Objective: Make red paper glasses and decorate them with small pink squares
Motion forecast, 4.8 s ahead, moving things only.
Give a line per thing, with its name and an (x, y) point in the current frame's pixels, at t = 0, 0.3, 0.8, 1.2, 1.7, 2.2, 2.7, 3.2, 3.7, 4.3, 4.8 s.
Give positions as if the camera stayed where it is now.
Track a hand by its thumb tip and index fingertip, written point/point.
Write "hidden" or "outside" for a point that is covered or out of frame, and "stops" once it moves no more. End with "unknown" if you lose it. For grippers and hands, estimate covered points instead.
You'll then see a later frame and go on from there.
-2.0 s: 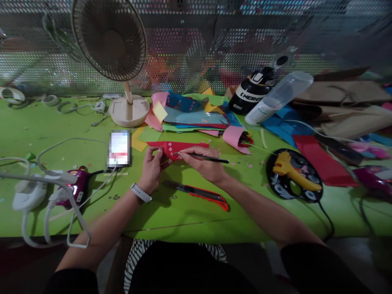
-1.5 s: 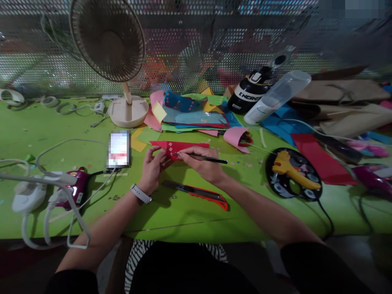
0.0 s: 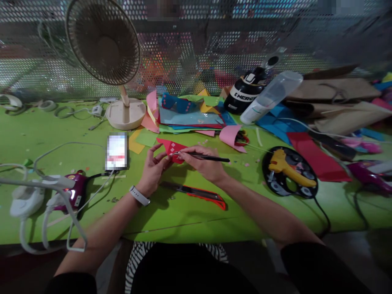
red paper glasses: (181, 149) (180, 149) (183, 151) (183, 151) (184, 151) (185, 152) (187, 157) (187, 159) (185, 157) (163, 152) (162, 150)
metal tweezers: (203, 157) (208, 156) (197, 172) (196, 173) (198, 182) (205, 186) (202, 158) (202, 161) (207, 161) (204, 156) (237, 161)
left hand: (172, 156)/(162, 146) (171, 156)/(162, 146) (168, 156)/(161, 145) (169, 156)/(161, 145) (170, 156)/(162, 145) (171, 157)/(163, 145) (173, 158)/(165, 144) (175, 158)/(162, 141) (179, 160)/(178, 156) (170, 152)/(166, 149) (166, 149)/(160, 147)
right hand: (180, 155)/(179, 153) (183, 154)/(181, 152) (179, 165)/(174, 163) (180, 166)/(174, 165) (184, 168)/(174, 168) (186, 165)/(176, 165) (187, 149)/(182, 143) (185, 152)/(180, 146) (186, 149)/(183, 143) (186, 150)/(181, 139) (221, 159)/(217, 150)

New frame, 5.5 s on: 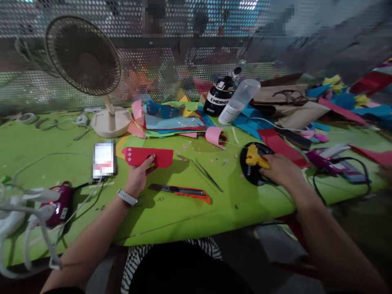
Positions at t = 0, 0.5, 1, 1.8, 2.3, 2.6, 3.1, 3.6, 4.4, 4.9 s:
yellow hot glue gun: (256, 158) (252, 144) (179, 158) (180, 158) (180, 159) (180, 159) (180, 159) (180, 162) (265, 159) (267, 160)
left hand: (154, 157)/(149, 154) (155, 159)/(151, 157) (156, 159)/(155, 155) (158, 160)/(156, 156) (158, 160)/(156, 156) (158, 160)/(157, 156) (158, 160)/(157, 156) (158, 160)/(157, 157) (153, 154)/(149, 151) (154, 154)/(149, 151)
right hand: (260, 167)/(261, 158) (241, 151)/(239, 150) (174, 167)/(180, 173) (174, 168)/(177, 171) unknown

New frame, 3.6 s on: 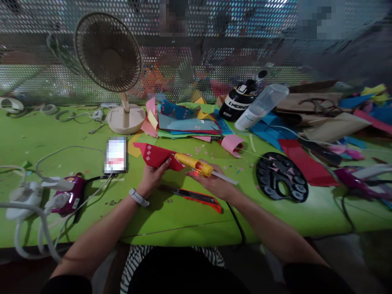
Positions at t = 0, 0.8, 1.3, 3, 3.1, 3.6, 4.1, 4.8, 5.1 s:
red paper glasses: (160, 155) (158, 151) (159, 150) (162, 151) (162, 152) (163, 152) (164, 152) (165, 152) (168, 154)
metal tweezers: (221, 181) (221, 181) (223, 177) (251, 155) (248, 156) (240, 157) (239, 159) (244, 156) (236, 158)
yellow hot glue gun: (195, 165) (288, 172) (293, 173) stops
left hand: (171, 160)/(169, 157) (166, 154)/(162, 151) (167, 154)/(162, 150) (169, 154)/(164, 154) (169, 154)/(164, 154) (170, 155)/(166, 153) (171, 156)/(166, 153) (173, 156)/(168, 153) (174, 160)/(171, 156)
right hand: (188, 173)/(191, 173) (280, 174)/(289, 172) (225, 184)/(232, 187) (235, 150)/(229, 152) (233, 150)/(227, 154) (227, 151)/(222, 154) (224, 154)/(219, 156) (234, 150)/(228, 148) (223, 153)/(217, 149)

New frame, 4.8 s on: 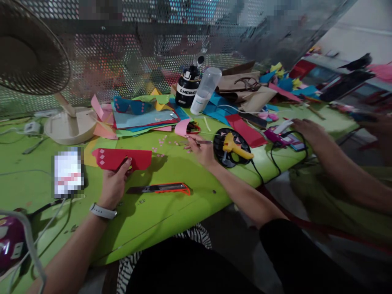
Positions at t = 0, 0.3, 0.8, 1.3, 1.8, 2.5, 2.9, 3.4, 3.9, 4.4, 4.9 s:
red paper glasses: (123, 158) (128, 159) (126, 161) (127, 161) (128, 162) (131, 163) (128, 159) (126, 158) (123, 156) stops
metal tweezers: (198, 142) (187, 147) (161, 155) (163, 155) (163, 155) (165, 153) (177, 164) (186, 165) (186, 165) (186, 165) (200, 155)
small pink paper square: hidden (158, 149) (133, 156) (134, 156) (134, 157) (137, 157) (130, 154) (127, 151) stops
left hand: (132, 160)/(128, 157) (134, 163)/(131, 160) (137, 164)/(135, 160) (138, 165)/(135, 160) (138, 165)/(136, 162) (140, 167)/(138, 161) (133, 161)/(127, 157) (132, 160)/(125, 156) (132, 160)/(123, 154) (133, 159)/(125, 154) (132, 160)/(125, 156)
right hand: (189, 139)/(185, 137) (176, 145)/(171, 142) (149, 153)/(144, 148) (151, 152)/(146, 148) (151, 152)/(147, 148) (153, 151)/(149, 149) (169, 167)/(165, 161) (226, 151)/(219, 138) (232, 152)/(231, 139) (193, 172)/(201, 169) (205, 159)/(200, 151)

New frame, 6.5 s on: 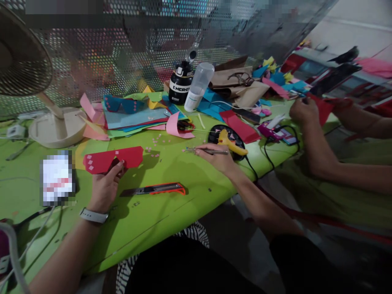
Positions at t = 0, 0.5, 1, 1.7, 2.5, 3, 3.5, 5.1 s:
red paper glasses: (114, 158) (115, 159) (115, 159) (116, 158) (120, 164) (114, 162) (115, 158) (117, 164)
metal tweezers: (206, 151) (206, 151) (204, 151) (205, 152) (165, 165) (188, 169) (185, 157) (185, 157)
yellow hot glue gun: (228, 142) (228, 142) (228, 142) (228, 142) (228, 142) (228, 142) (228, 139) (153, 167)
small pink paper square: (116, 153) (117, 152) (117, 152) (118, 153) (125, 157) (119, 154) (120, 151) (125, 158)
left hand: (124, 162)/(117, 158) (126, 162)/(117, 158) (124, 162)/(117, 157) (125, 163)/(118, 158) (130, 168)/(125, 163) (126, 165)/(120, 160) (127, 162)/(120, 159) (130, 169)/(127, 163)
right hand: (196, 151)/(195, 150) (196, 151)/(194, 151) (196, 151)/(193, 151) (195, 153)/(193, 145) (150, 169)/(144, 160) (182, 169)/(176, 167) (230, 146)/(225, 133) (153, 178)/(145, 174)

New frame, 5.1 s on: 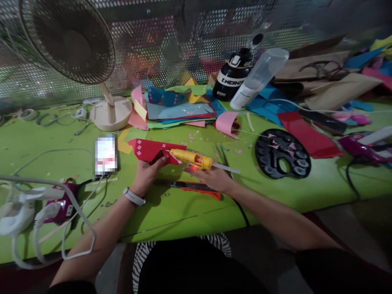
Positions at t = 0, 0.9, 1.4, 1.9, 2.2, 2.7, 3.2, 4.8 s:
metal tweezers: (224, 157) (224, 157) (224, 157) (224, 157) (224, 157) (224, 157) (245, 146) (268, 147)
yellow hot glue gun: (193, 159) (193, 160) (195, 162) (198, 164) (266, 153) (311, 142) stops

